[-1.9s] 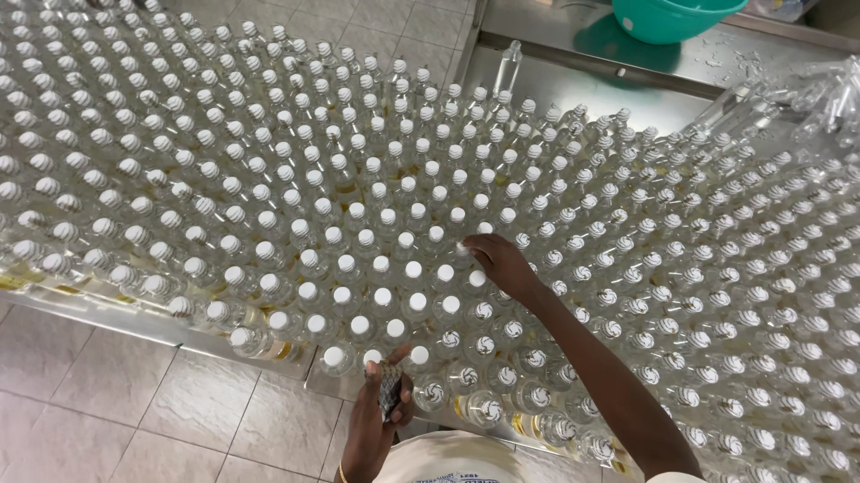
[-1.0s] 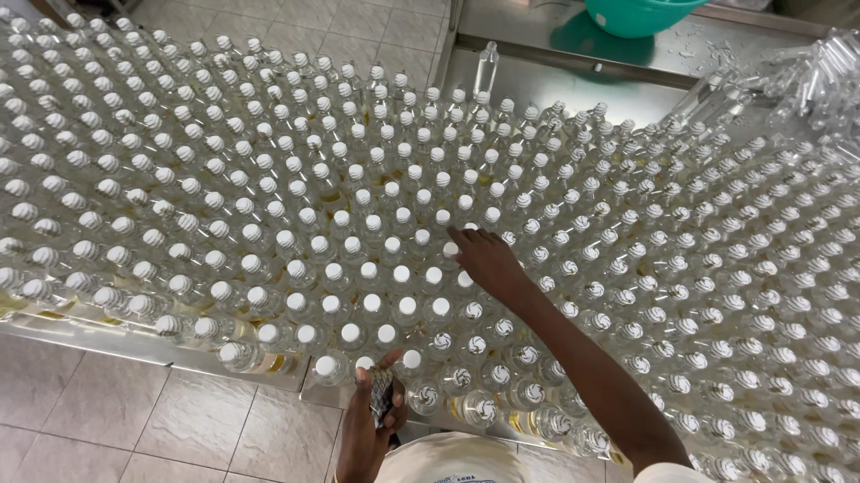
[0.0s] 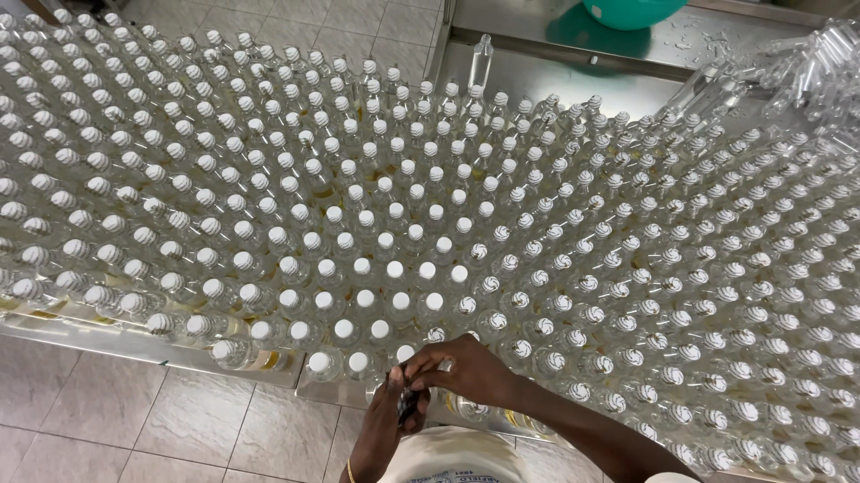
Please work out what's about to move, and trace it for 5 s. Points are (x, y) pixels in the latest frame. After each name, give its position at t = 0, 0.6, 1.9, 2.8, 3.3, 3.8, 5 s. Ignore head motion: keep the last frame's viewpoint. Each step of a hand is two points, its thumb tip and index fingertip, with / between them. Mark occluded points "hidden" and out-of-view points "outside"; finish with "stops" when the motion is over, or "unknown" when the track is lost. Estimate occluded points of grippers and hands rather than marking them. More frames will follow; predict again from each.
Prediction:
bundle of printed plastic cap seals: (407, 400) (391, 394) (388, 389) (399, 394) (382, 394) (369, 399) (388, 397)
left hand: (396, 367)/(417, 391) (375, 365)/(411, 350) (372, 361)/(407, 345) (386, 365)/(413, 381) (366, 365)/(402, 352) (347, 371)/(388, 354) (368, 371)/(400, 401)
right hand: (410, 385)/(408, 375) (459, 266)/(454, 256) (458, 286)/(442, 257) (404, 370)/(390, 362) (427, 259)/(421, 252) (445, 271)/(426, 254) (384, 404)/(382, 385)

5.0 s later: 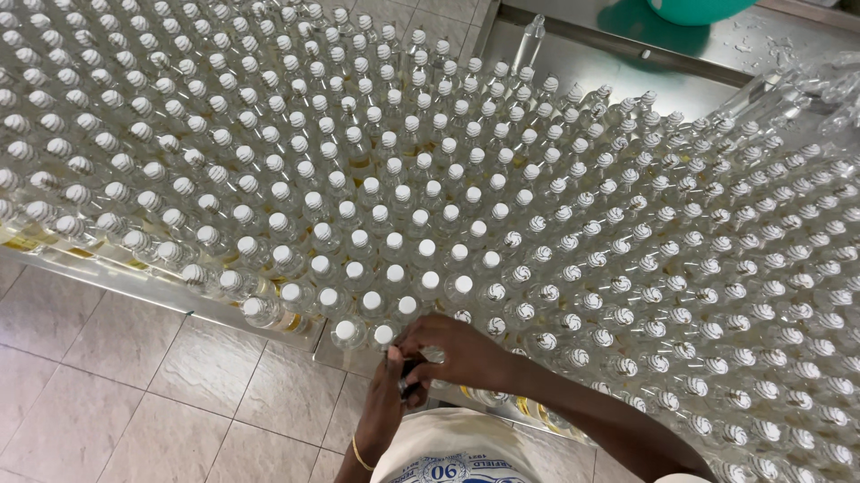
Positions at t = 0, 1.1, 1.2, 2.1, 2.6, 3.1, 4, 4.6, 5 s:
bundle of printed plastic cap seals: (408, 374) (389, 377) (387, 378) (379, 376) (377, 377) (390, 377) (421, 373) (398, 369) (398, 367)
left hand: (392, 347)/(420, 380) (369, 348)/(406, 329) (367, 348)/(404, 331) (360, 348)/(393, 328) (358, 350)/(392, 331) (372, 346)/(407, 338) (413, 339)/(436, 369) (385, 337)/(420, 328) (386, 335)/(420, 327)
right hand: (407, 380)/(406, 362) (420, 240)/(423, 238) (417, 238)/(420, 238) (433, 256)/(423, 242) (429, 262)/(420, 242) (396, 367)/(385, 342) (439, 341)/(428, 330) (474, 286)/(465, 276) (464, 302)/(456, 268)

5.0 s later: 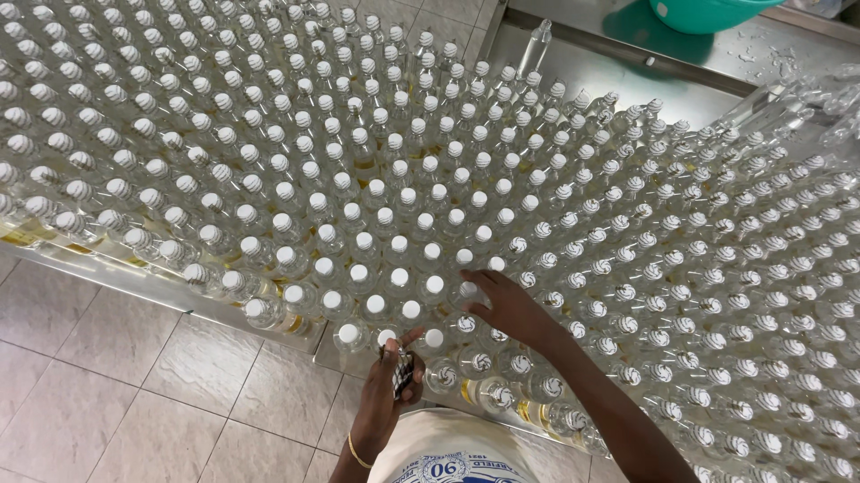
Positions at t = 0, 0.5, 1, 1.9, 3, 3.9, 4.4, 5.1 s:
bundle of printed plastic cap seals: (402, 372) (393, 373) (390, 375) (416, 382) (389, 380) (389, 377) (387, 377) (414, 388)
left hand: (390, 339)/(424, 332) (380, 342)/(411, 330) (376, 344)/(408, 332) (404, 355)/(429, 375) (373, 350)/(408, 336) (372, 347)/(408, 335) (371, 347)/(407, 336) (399, 356)/(429, 378)
right hand: (468, 307)/(461, 272) (469, 299)/(465, 286) (467, 299)/(470, 282) (414, 384)/(406, 357) (437, 280)/(429, 271) (438, 294)/(427, 278) (435, 299)/(428, 275) (409, 371)/(405, 363)

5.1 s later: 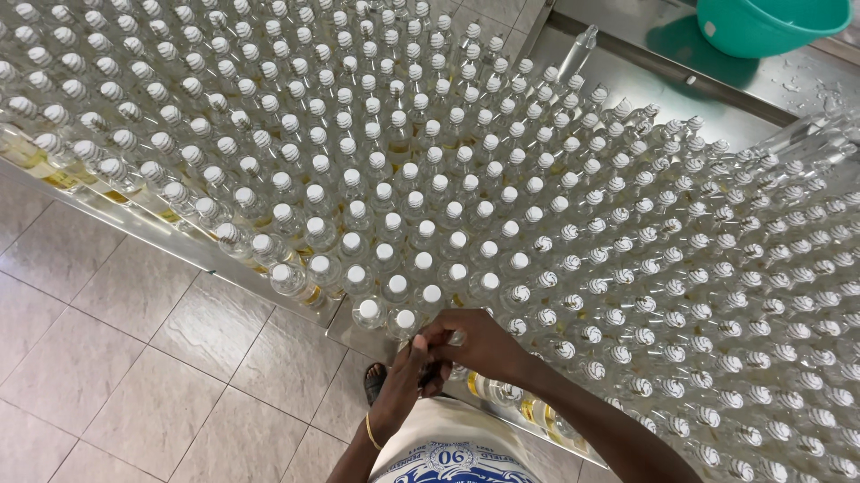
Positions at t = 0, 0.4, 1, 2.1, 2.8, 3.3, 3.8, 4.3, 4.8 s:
bundle of printed plastic cap seals: (430, 368) (417, 360) (386, 359) (381, 357) (419, 370) (406, 362) (388, 361) (386, 360) (390, 368)
left hand: (420, 334)/(446, 361) (408, 330)/(429, 364) (372, 329)/(402, 315) (368, 327)/(400, 316) (421, 338)/(434, 359) (399, 330)/(427, 323) (377, 329)/(409, 322) (375, 330)/(407, 322) (375, 338)/(409, 326)
right hand: (427, 351)/(424, 343) (422, 336)/(412, 327) (429, 253)/(421, 247) (430, 279)/(421, 244) (420, 353)/(416, 341) (435, 314)/(425, 309) (443, 294)/(430, 286) (440, 306)/(426, 292) (427, 323)/(415, 296)

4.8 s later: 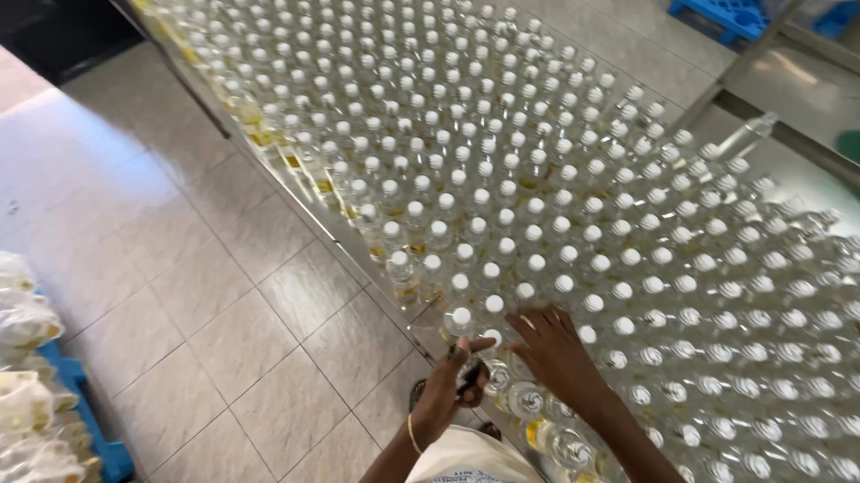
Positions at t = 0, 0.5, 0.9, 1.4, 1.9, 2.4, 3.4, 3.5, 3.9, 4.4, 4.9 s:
bundle of printed plastic cap seals: (468, 374) (507, 417) (522, 433) (498, 438) (481, 439) (455, 419) (454, 404) (462, 408) (488, 435) (502, 443) (480, 431)
left hand: (464, 341)/(495, 343) (506, 378)/(531, 404) (519, 385)/(539, 426) (486, 399)/(527, 398) (466, 404)/(506, 401) (442, 384)/(482, 385) (442, 367)/(482, 371) (449, 372)/(489, 375) (466, 389)/(507, 418) (490, 394)/(512, 438) (476, 389)/(484, 436)
right hand: (511, 350)/(507, 319) (513, 402)/(513, 392) (534, 414)/(530, 403) (537, 355)/(530, 346) (544, 354)/(535, 343) (542, 355)/(532, 343) (544, 372)/(533, 350) (543, 381)/(531, 344) (492, 444)/(488, 423) (511, 426)/(503, 414) (486, 401)/(479, 393)

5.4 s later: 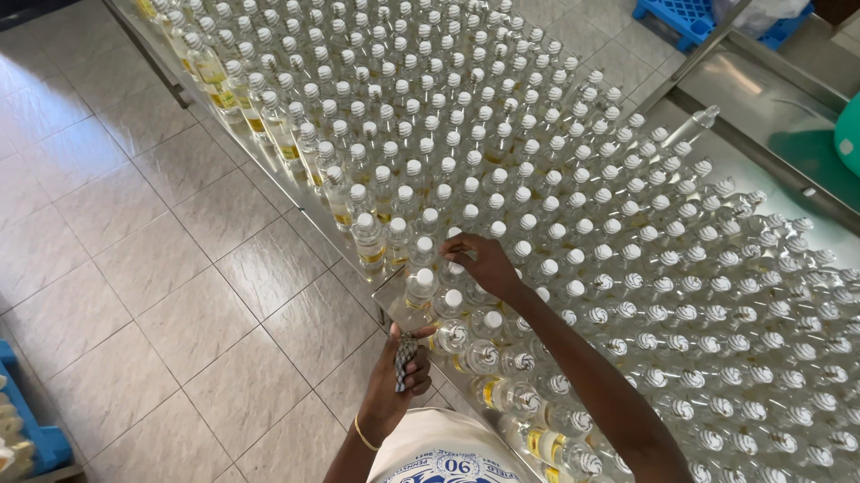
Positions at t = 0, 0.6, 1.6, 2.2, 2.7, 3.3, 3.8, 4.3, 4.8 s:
bundle of printed plastic cap seals: (404, 361) (398, 359) (399, 371) (396, 373) (420, 369) (404, 365) (389, 369) stops
left hand: (395, 327)/(435, 331) (385, 328)/(427, 330) (390, 338)/(426, 339) (386, 340)/(424, 340) (409, 325)/(435, 355) (389, 333)/(433, 334) (372, 334)/(413, 336) stops
right hand: (446, 253)/(442, 250) (453, 272)/(449, 263) (458, 277)/(445, 263) (454, 279)/(444, 254) (424, 365)/(406, 332) (427, 298)/(423, 296) (419, 268)/(415, 265) (430, 288)/(416, 275) (432, 293)/(415, 273)

